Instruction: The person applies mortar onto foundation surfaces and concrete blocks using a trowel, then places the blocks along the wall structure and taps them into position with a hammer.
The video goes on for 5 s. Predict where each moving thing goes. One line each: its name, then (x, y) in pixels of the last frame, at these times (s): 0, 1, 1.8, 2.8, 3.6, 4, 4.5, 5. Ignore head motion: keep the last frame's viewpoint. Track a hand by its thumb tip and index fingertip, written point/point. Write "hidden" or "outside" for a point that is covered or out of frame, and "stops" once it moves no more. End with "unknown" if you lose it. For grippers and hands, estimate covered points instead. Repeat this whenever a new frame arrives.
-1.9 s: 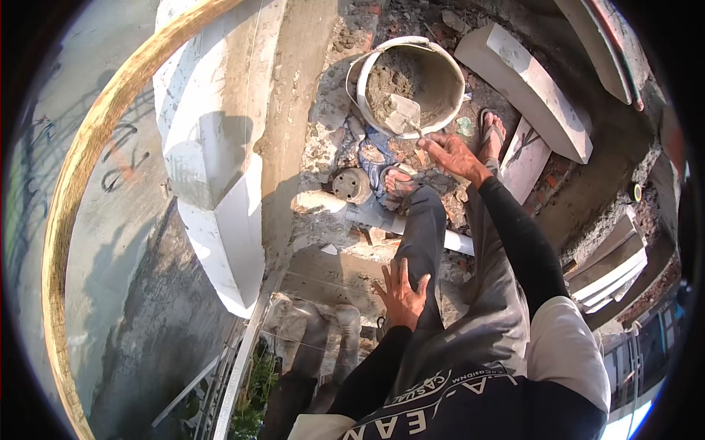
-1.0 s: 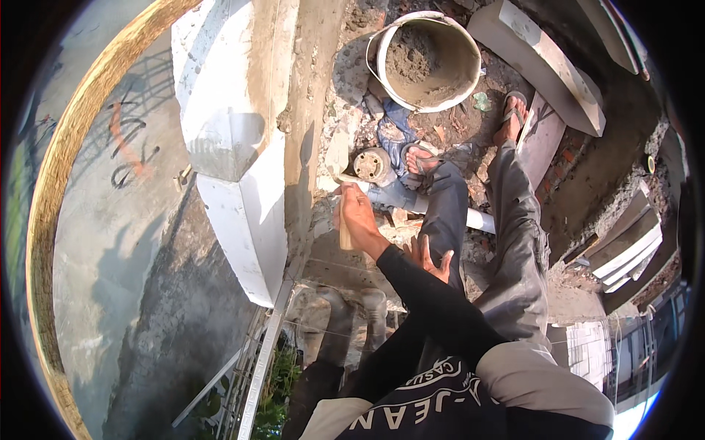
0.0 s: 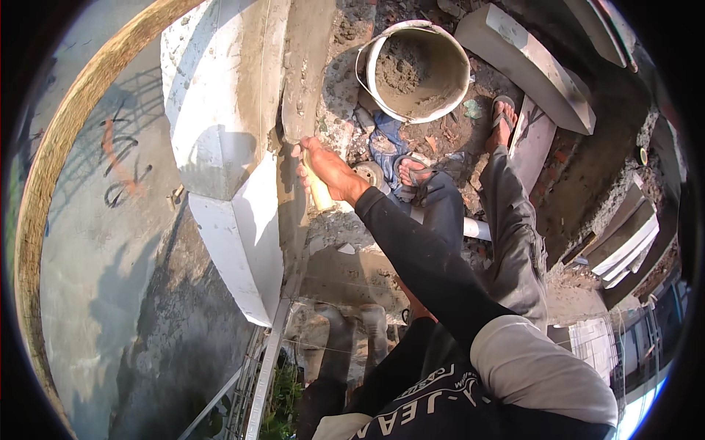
wooden-handled steel trowel: (300, 137) (419, 56) (416, 98) (313, 122) (287, 92) (320, 1) (319, 35) (297, 87)
left hand: (448, 263)/(422, 247) (460, 272)/(434, 259) (446, 259)/(418, 241) (448, 259)/(420, 245) (445, 261)/(422, 246) (450, 261)/(423, 245) (448, 261)/(421, 247) (447, 268)/(422, 248)
right hand: (305, 143)/(295, 157) (438, 81)/(442, 73) (427, 122)/(426, 133) (328, 124)/(311, 140) (296, 93)/(285, 101) outside/(319, 13) (330, 34)/(326, 56) (310, 88)/(302, 108)

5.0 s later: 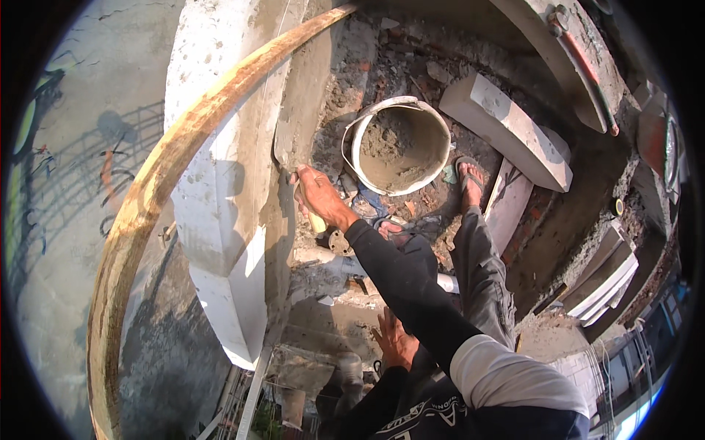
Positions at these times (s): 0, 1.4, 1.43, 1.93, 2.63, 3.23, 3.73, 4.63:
wooden-handled steel trowel: (290, 163) (493, 116) (484, 117) (486, 81) hidden (218, 14) (220, 172) (229, 115)
left hand: (419, 326)/(397, 308) (385, 324)/(366, 319) (386, 329)/(368, 324) (425, 355)/(420, 348) (396, 344)/(399, 338) (456, 332)/(457, 328) (479, 315)/(474, 314) (470, 327)/(470, 324)
right hand: (301, 166)/(293, 183) (492, 174)/(499, 159) (493, 166)/(498, 150) (527, 146)/(520, 133) unknown

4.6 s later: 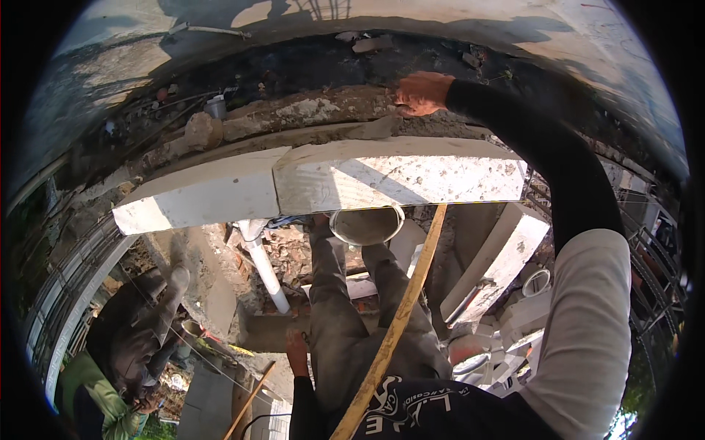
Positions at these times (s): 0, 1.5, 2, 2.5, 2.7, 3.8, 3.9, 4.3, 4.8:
wooden-handled steel trowel: (381, 123) (400, 115) (394, 126) (469, 154) (521, 271) (441, 322) (446, 323) (422, 337) (397, 367)
left hand: (301, 334)/(299, 332) (299, 333)/(293, 328) (296, 329)/(289, 321) (261, 315)/(256, 311) (245, 320)/(246, 321) (256, 398)/(243, 385) (240, 396)/(229, 384) (284, 292)/(272, 271) (355, 186)/(347, 163)
right hand: (400, 111)/(410, 102) (410, 102)/(430, 106) (389, 113)/(408, 119) (508, 188)/(487, 200) (525, 283)/(507, 285) (434, 343)/(442, 340) (437, 344)/(442, 342) (411, 356)/(415, 355) (387, 376)/(381, 381)

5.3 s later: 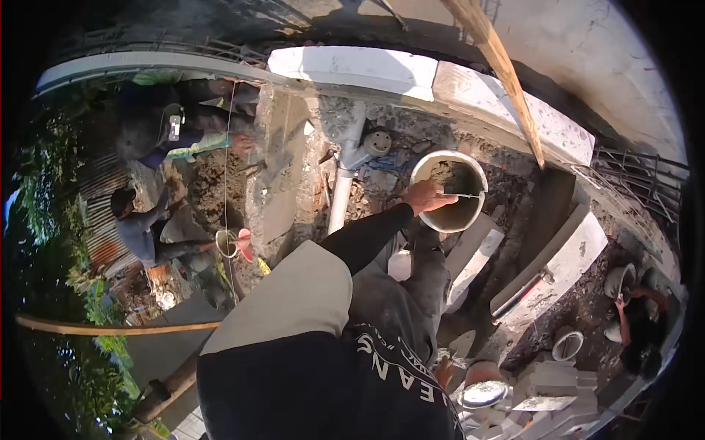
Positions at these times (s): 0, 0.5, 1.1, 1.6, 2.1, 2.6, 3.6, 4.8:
wooden-handled steel trowel: (458, 348) (459, 338) (459, 324) (404, 358) (443, 336) (484, 335) (508, 311) (500, 301)
white bucket of dark mortar: (448, 190) (252, 246) (177, 237) hidden hidden hidden hidden hidden
red-handled hammer: (523, 294) (523, 294) (523, 294) (523, 294) (523, 294) (523, 294) (529, 211) (509, 196)
left hand: (452, 200)/(431, 202) (208, 252)/(219, 264) (291, 228)/(288, 214) (334, 236)/(334, 213) (383, 216)/(386, 193) (508, 272)/(520, 274) (489, 215)/(487, 204) (467, 195)/(465, 184)
right hand: (440, 357)/(439, 361) (487, 307)/(487, 314) (447, 329)/(447, 334) (396, 358)/(386, 360) (429, 346)/(426, 347) (472, 336)/(464, 332) (506, 307)/(496, 299) (489, 307)/(480, 299)

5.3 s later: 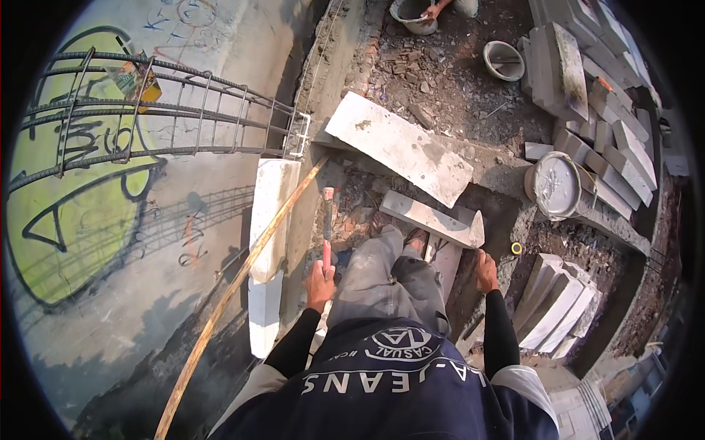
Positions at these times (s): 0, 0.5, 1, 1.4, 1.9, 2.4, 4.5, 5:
wooden-handled steel trowel: (478, 236) (508, 307) (528, 288) (549, 138) (508, 63) (573, 99) (419, 60) (581, 205)
red-handled hammer: (327, 231) (325, 200) (323, 176) (362, 123) (501, 55) (558, 85) (581, 80) (581, 80)
left hand: (335, 266)/(328, 267) (332, 237)/(325, 236) (330, 213)/(323, 212) (351, 167)/(342, 165) (485, 64)/(485, 57) (437, 8)/(423, 4) unknown
right hand: (481, 256)/(483, 258) (493, 312)/(493, 315) (514, 293)/(510, 301) (529, 161)/(535, 169) (530, 86)/(526, 92) (565, 105)/(568, 112) (420, 36)/(409, 40) (580, 175)/(583, 183)

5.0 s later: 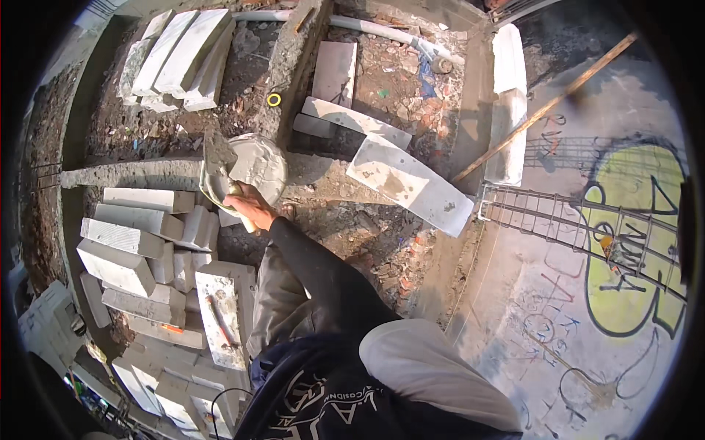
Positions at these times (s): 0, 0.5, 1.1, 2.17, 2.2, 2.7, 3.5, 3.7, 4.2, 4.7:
wooden-handled steel trowel: (224, 173) (225, 158) (293, 189) (416, 296) (414, 295) (416, 300) (407, 309) (410, 310) (402, 301) (467, 211)
bucket of pale gray mortar: (249, 170) (249, 170) (268, 213) (389, 276) (388, 276) (389, 274) (384, 281) (387, 280) (382, 282) (382, 282)
right hand: (232, 209)/(226, 202) (214, 192)/(218, 191) (264, 224)/(268, 219) (401, 287)/(399, 288) (402, 287)/(400, 288) (397, 295)/(405, 293) (397, 301)/(393, 300) (397, 306)/(396, 307) (390, 295)/(388, 304) (453, 213)/(453, 218)

